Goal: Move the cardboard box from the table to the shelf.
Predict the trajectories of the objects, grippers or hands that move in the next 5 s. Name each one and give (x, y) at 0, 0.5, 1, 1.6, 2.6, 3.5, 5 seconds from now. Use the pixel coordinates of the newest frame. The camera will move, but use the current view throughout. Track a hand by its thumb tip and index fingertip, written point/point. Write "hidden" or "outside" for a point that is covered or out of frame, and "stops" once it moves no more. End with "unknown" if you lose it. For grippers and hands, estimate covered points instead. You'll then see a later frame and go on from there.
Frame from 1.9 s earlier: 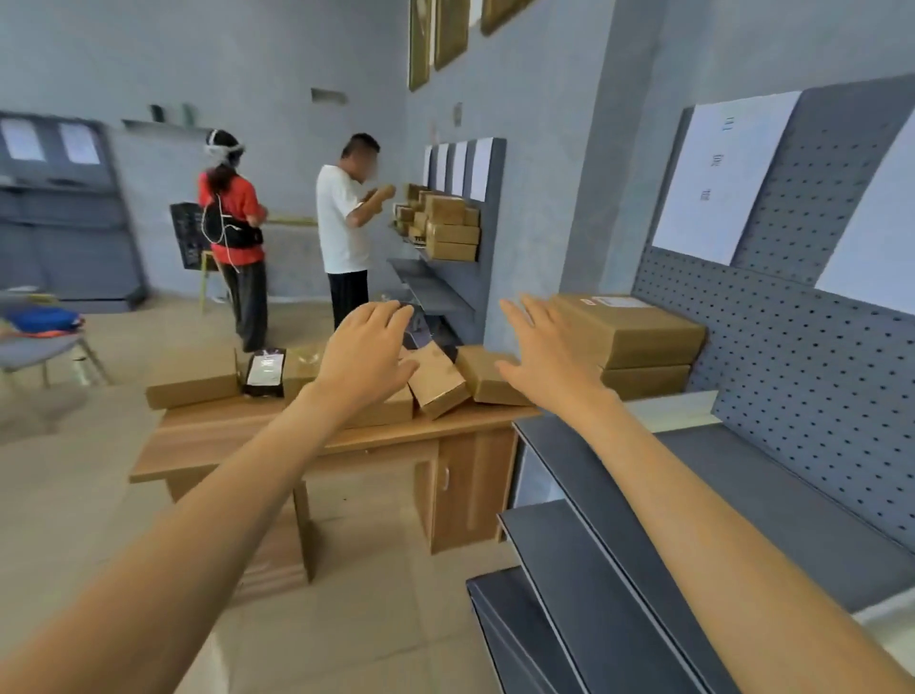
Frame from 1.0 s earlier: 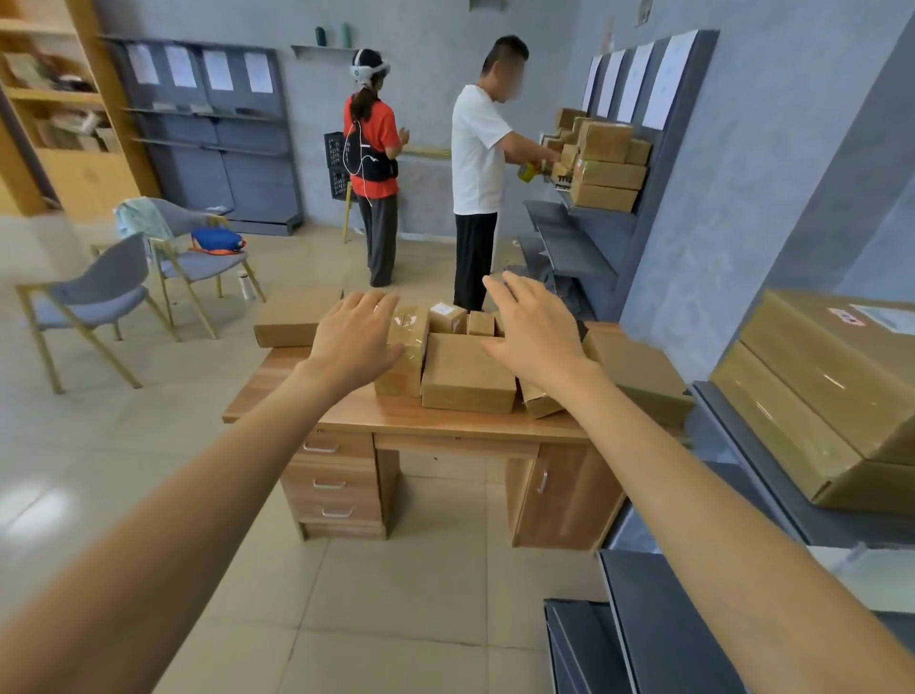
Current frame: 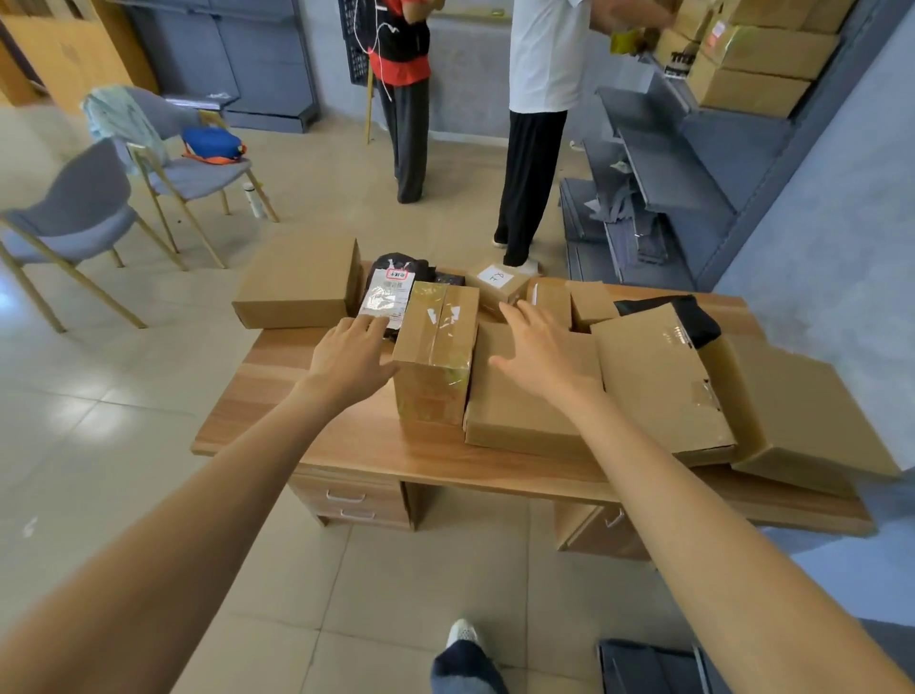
taped cardboard box with red print: (435, 349) (435, 349) (435, 337) (447, 275) (435, 222) (456, 219) (451, 198)
left hand: (401, 358)/(384, 315) (416, 327)/(391, 317) (435, 337)/(421, 344) (418, 271)/(402, 271) (424, 181)/(375, 162) (406, 139)/(384, 139) (416, 136)/(384, 122)
right hand: (490, 353)/(505, 297) (468, 324)/(494, 298) (445, 336)/(462, 344) (463, 271)/(462, 283) (499, 174)/(513, 196) (505, 178)/(499, 192) (493, 173)/(499, 177)

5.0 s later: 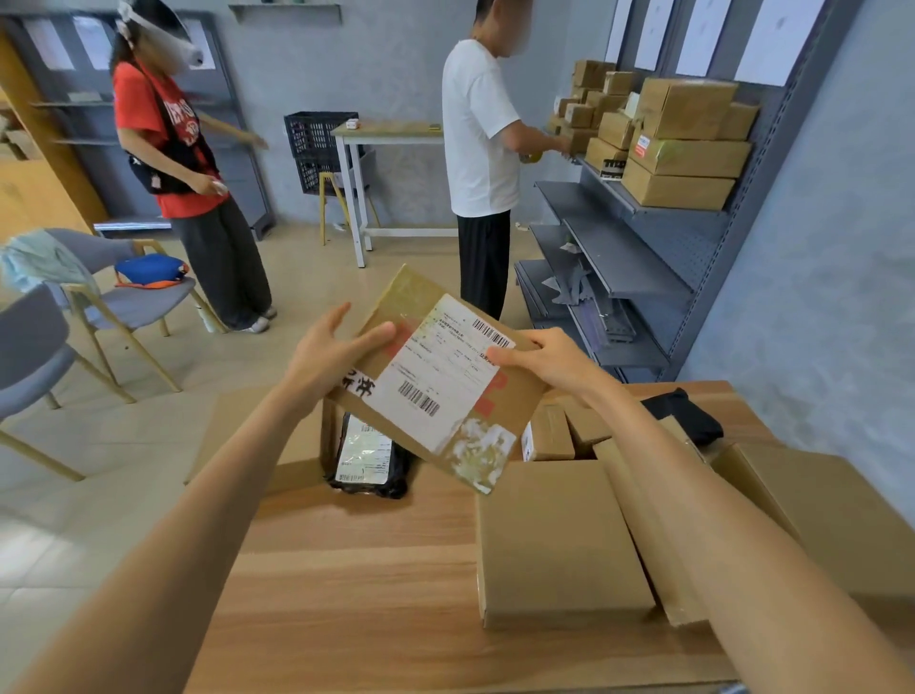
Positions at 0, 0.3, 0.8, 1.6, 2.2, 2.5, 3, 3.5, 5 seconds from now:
taped cardboard box with red print: (440, 376) (445, 394) (446, 345) (598, 333) outside hidden hidden hidden hidden
left hand: (395, 325)/(355, 301) (411, 359)/(402, 359) (403, 326)/(397, 338) (539, 306)/(545, 302) outside unknown
right hand: (485, 350)/(491, 349) (484, 358)/(486, 346) (502, 333)/(503, 330) (671, 343)/(675, 348) outside unknown

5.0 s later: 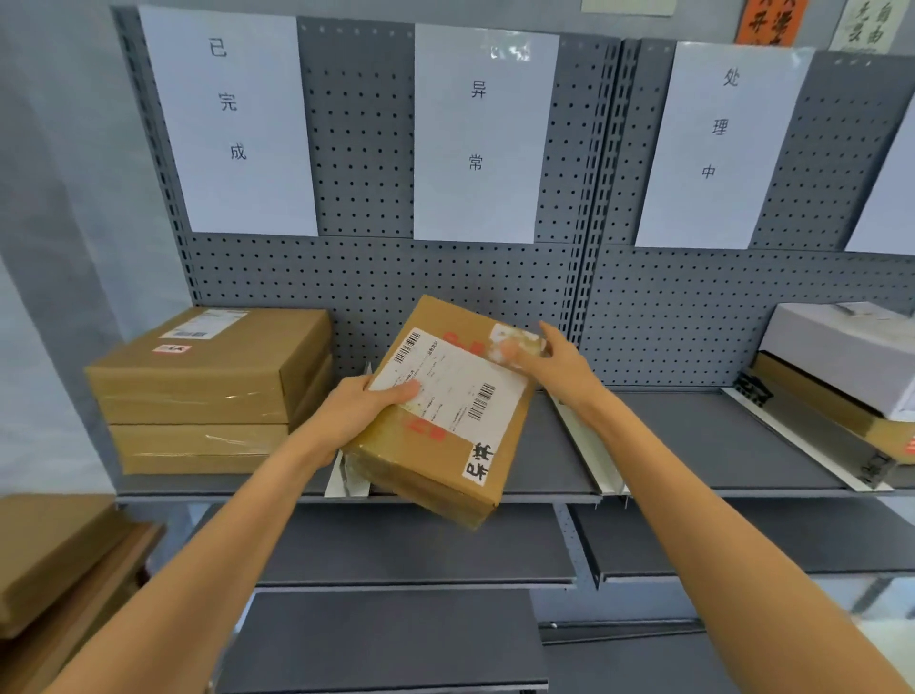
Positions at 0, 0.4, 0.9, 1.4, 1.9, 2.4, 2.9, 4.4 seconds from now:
taped cardboard box with red print: (446, 408) (448, 375) (441, 374) (431, 377) (431, 381) (441, 382) (441, 382) hidden
left hand: (421, 384)/(415, 383) (420, 355)/(405, 369) (417, 356)/(403, 368) (409, 357)/(393, 374) (409, 363)/(393, 379) (406, 334)/(378, 312) (224, 379)/(197, 323) unknown
right hand: (499, 341)/(540, 317) (477, 358)/(488, 369) (461, 355)/(476, 379) (450, 357)/(473, 378) (451, 362)/(471, 381) (455, 331)/(475, 308) (316, 349)/(312, 284) outside

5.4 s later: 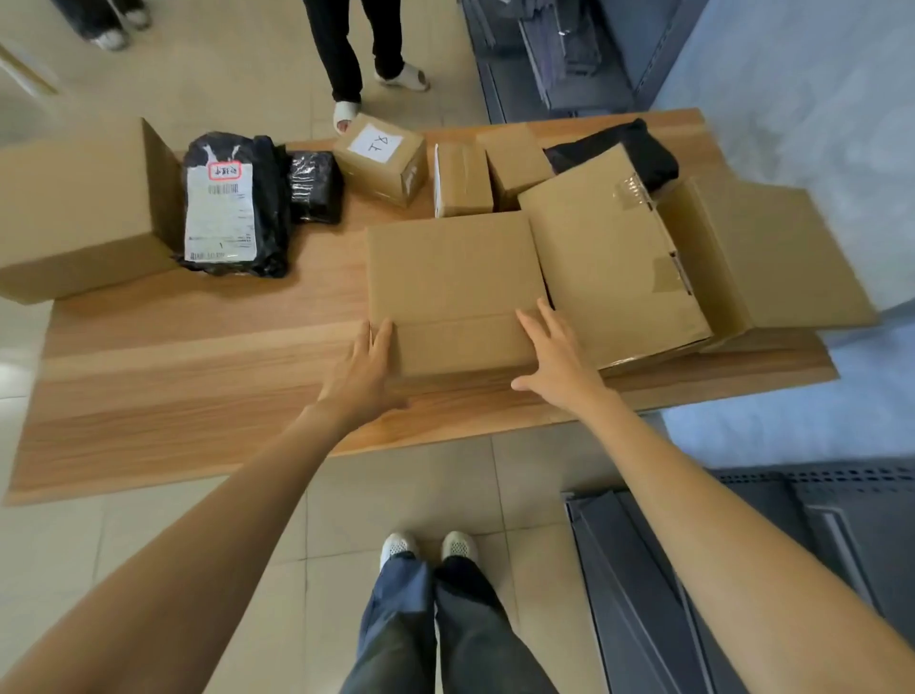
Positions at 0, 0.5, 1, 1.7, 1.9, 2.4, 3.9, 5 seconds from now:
flat cardboard box with red-bordered sticker: (457, 298) (455, 297) (450, 294) (436, 209) (422, 200) (370, 86) outside outside
left hand: (412, 406)/(386, 316) (397, 380)/(376, 310) (368, 327)/(352, 267) (322, 200)/(284, 36) (299, 166)/(247, 26) (166, 16)/(170, 18) outside outside
right hand: (514, 385)/(522, 309) (518, 369)/(522, 304) (519, 309)/(525, 256) (571, 116)/(556, 132) (593, 43)/(576, 69) (545, 36)/outside outside unknown

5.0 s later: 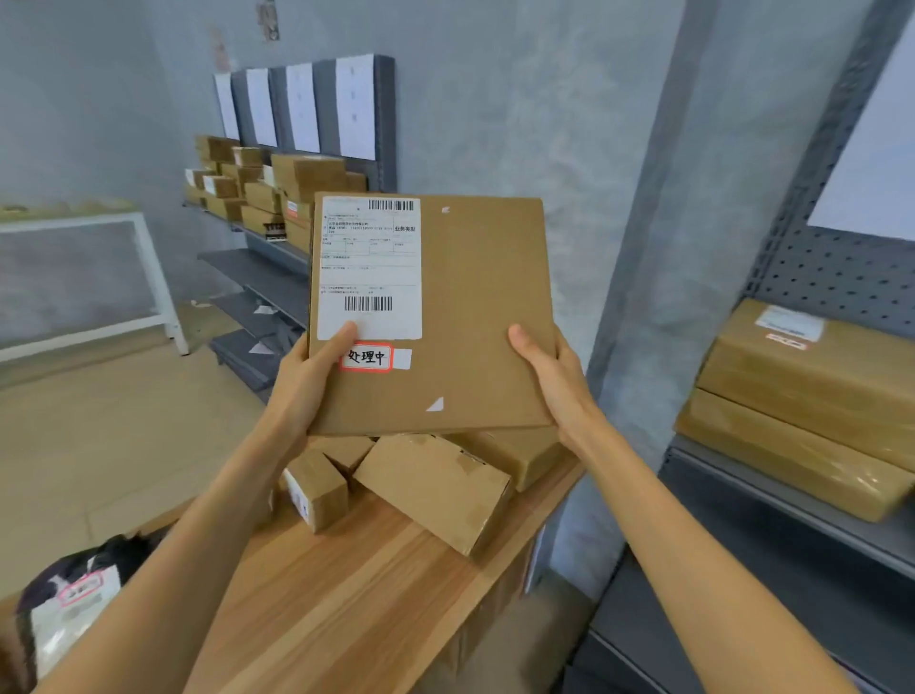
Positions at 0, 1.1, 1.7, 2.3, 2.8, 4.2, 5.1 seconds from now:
flat cardboard box with red-bordered sticker: (432, 315) outside hidden hidden hidden hidden outside
left hand: (352, 324)/(354, 324) outside unknown
right hand: (511, 324)/(518, 312) outside unknown

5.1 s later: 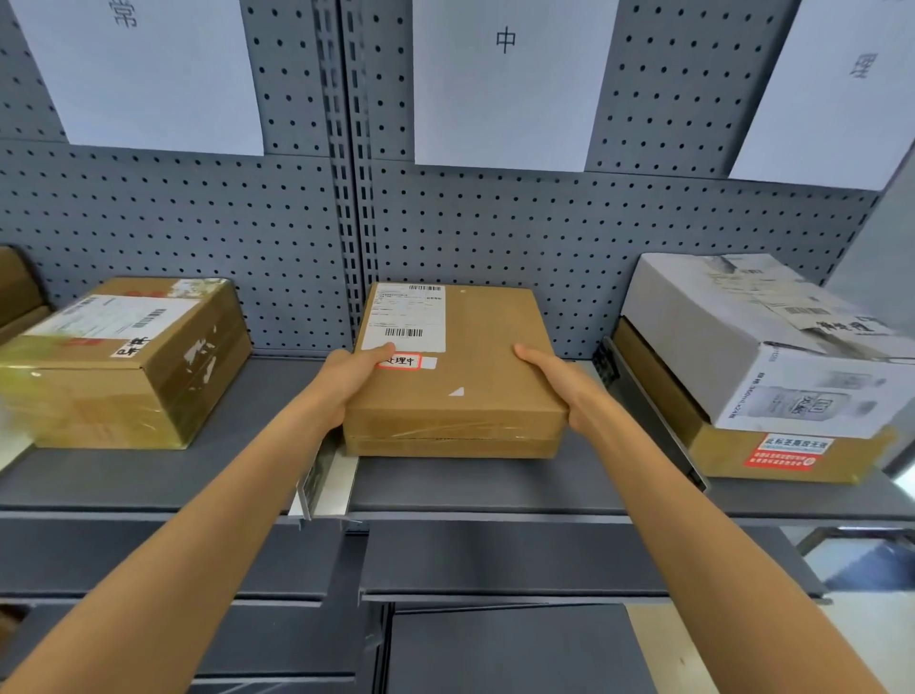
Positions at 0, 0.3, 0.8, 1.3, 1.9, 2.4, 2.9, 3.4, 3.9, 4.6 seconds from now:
flat cardboard box with red-bordered sticker: (455, 369) (453, 377) (455, 391) (457, 391) (454, 402) (454, 402) hidden hidden hidden hidden
left hand: (396, 343)/(384, 357) (392, 355)/(379, 361) (399, 361)/(387, 365) (399, 362)/(382, 365) (340, 289)/(306, 250) outside unknown
right hand: (511, 349)/(520, 365) (506, 351)/(517, 368) (509, 370)/(523, 389) (507, 366)/(527, 385) (438, 289)/(465, 237) (14, 314)/outside outside unknown

